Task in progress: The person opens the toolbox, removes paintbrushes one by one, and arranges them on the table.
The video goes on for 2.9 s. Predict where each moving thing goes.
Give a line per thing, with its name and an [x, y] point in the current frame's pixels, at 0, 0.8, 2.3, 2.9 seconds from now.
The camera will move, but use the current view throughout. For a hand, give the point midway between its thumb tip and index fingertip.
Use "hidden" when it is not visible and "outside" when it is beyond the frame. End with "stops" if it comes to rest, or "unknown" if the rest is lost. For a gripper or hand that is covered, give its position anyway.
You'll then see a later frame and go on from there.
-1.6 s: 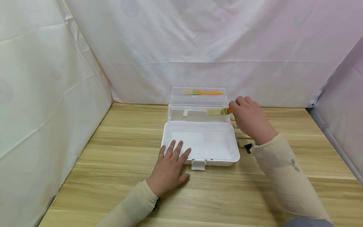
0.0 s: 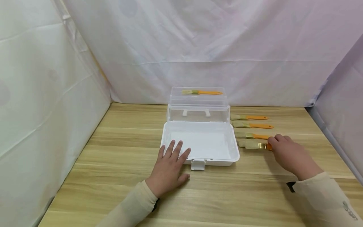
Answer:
wide paintbrush with orange handle: [264, 146] [261, 158] stops
right hand: [273, 149] [268, 159] [261, 138] [252, 121]

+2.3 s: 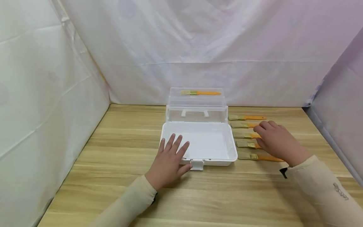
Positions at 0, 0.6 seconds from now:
right hand: [259, 137] [250, 121]

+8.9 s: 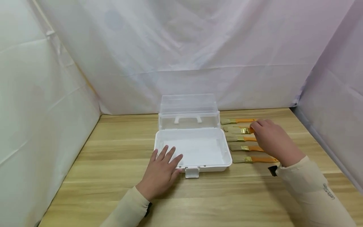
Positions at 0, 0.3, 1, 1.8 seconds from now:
wide paintbrush with orange handle: hidden [254, 142] [256, 165] [254, 169]

